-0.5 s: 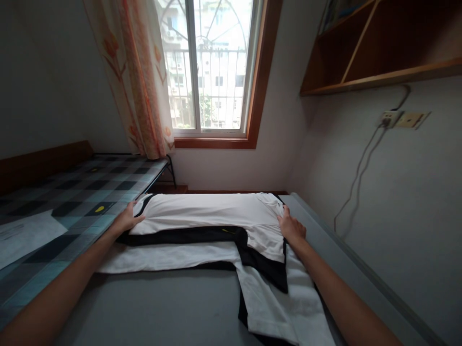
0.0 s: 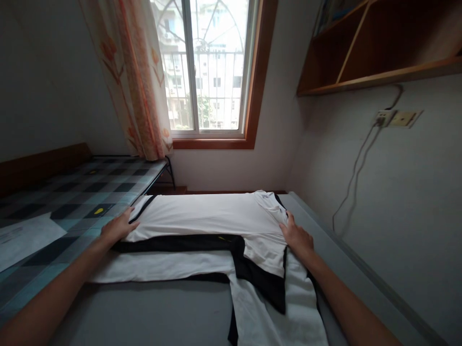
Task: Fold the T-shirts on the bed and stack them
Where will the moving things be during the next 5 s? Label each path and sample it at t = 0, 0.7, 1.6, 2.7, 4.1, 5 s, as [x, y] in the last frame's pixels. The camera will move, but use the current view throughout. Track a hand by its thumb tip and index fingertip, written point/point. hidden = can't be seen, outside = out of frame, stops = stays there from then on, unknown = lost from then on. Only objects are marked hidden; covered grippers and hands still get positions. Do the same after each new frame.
right hand: [281, 223]/[288, 214] [251, 216]/[247, 211] [253, 212]/[252, 204] [252, 220]/[251, 211] [272, 210]/[269, 211] [273, 246]/[266, 236]

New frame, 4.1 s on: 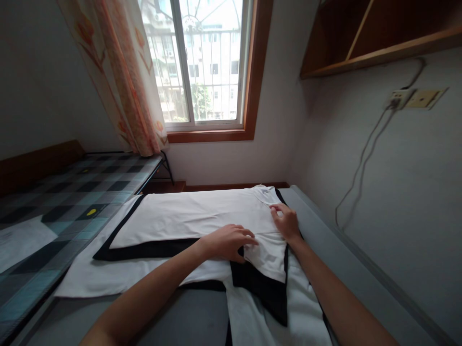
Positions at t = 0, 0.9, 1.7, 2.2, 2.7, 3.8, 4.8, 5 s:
left hand: [247, 260]/[261, 247] [244, 222]/[242, 223] [232, 221]/[238, 222] [234, 220]/[236, 217] [237, 223]/[239, 214] [245, 236]/[250, 224] [233, 218]/[235, 219] [201, 209]/[203, 206]
right hand: [273, 208]/[269, 208] [273, 248]/[266, 236] [267, 217]/[262, 222] [265, 214]/[261, 213] [270, 214]/[271, 217] [262, 217]/[265, 221] [273, 208]/[274, 214] [289, 209]/[293, 210]

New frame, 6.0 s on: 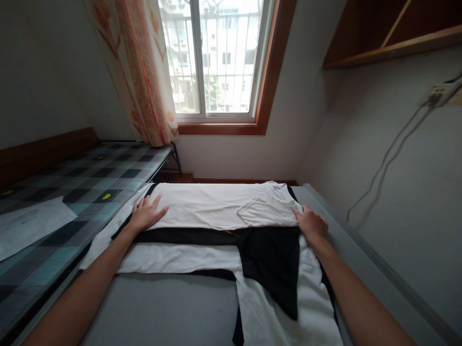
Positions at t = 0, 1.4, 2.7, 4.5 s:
white T-shirt: [220, 206] [220, 206] [219, 219] [220, 201]
right hand: [294, 210]/[300, 211] [311, 226]/[313, 220] [310, 240]/[302, 237] [292, 193]/[291, 196]

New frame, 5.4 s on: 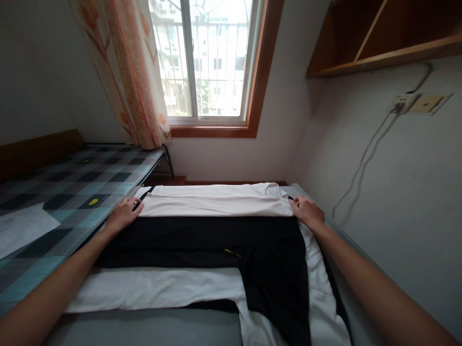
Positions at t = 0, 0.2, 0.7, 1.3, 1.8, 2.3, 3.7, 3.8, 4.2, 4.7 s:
white T-shirt: [216, 201] [222, 209] stops
left hand: [144, 205]/[140, 204] [143, 211]/[138, 202] [149, 219]/[137, 205] [147, 224]/[135, 209] [143, 235]/[133, 218] [194, 208]/[195, 201] [169, 205]/[166, 197] [169, 205]/[167, 198] [197, 217]/[199, 209] [199, 219]/[201, 210]
right hand: [290, 200]/[293, 204] [291, 205]/[303, 216] [292, 212]/[301, 216] [295, 219]/[304, 220] [307, 231]/[315, 231] [254, 213]/[252, 206] [275, 209]/[275, 200] [278, 207]/[280, 198] [262, 214]/[259, 206] [259, 217]/[257, 208]

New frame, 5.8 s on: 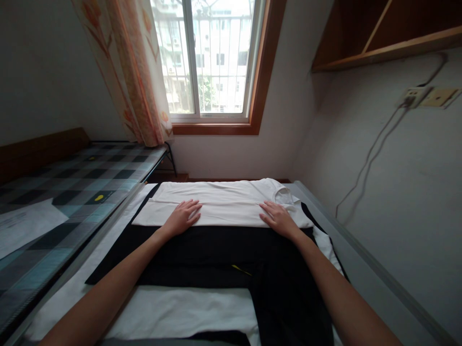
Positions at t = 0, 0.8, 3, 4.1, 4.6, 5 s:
left hand: [200, 215]/[202, 206] [200, 215]/[203, 206] [168, 182]/[167, 181] [164, 191]/[158, 190] [163, 191]/[155, 190] [157, 198]/[149, 196]

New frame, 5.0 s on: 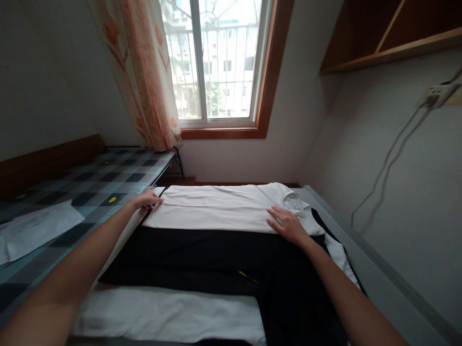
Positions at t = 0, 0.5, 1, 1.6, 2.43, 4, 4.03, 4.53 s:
white T-shirt: [230, 208] [230, 208] [230, 208] [230, 208] [230, 209] [227, 223] stops
left hand: [166, 201]/[158, 199] [165, 211]/[155, 209] [159, 212]/[154, 208] [145, 228]/[156, 221] [151, 221]/[155, 219] [122, 229]/[131, 227] [122, 229]/[131, 227] [190, 212]/[192, 204]
right hand: [268, 219]/[266, 210] [293, 207]/[291, 206] [304, 213]/[312, 221] [313, 238]/[302, 228] [318, 235]/[306, 231] [322, 259]/[330, 263] [319, 256]/[330, 262] [280, 215]/[278, 219]

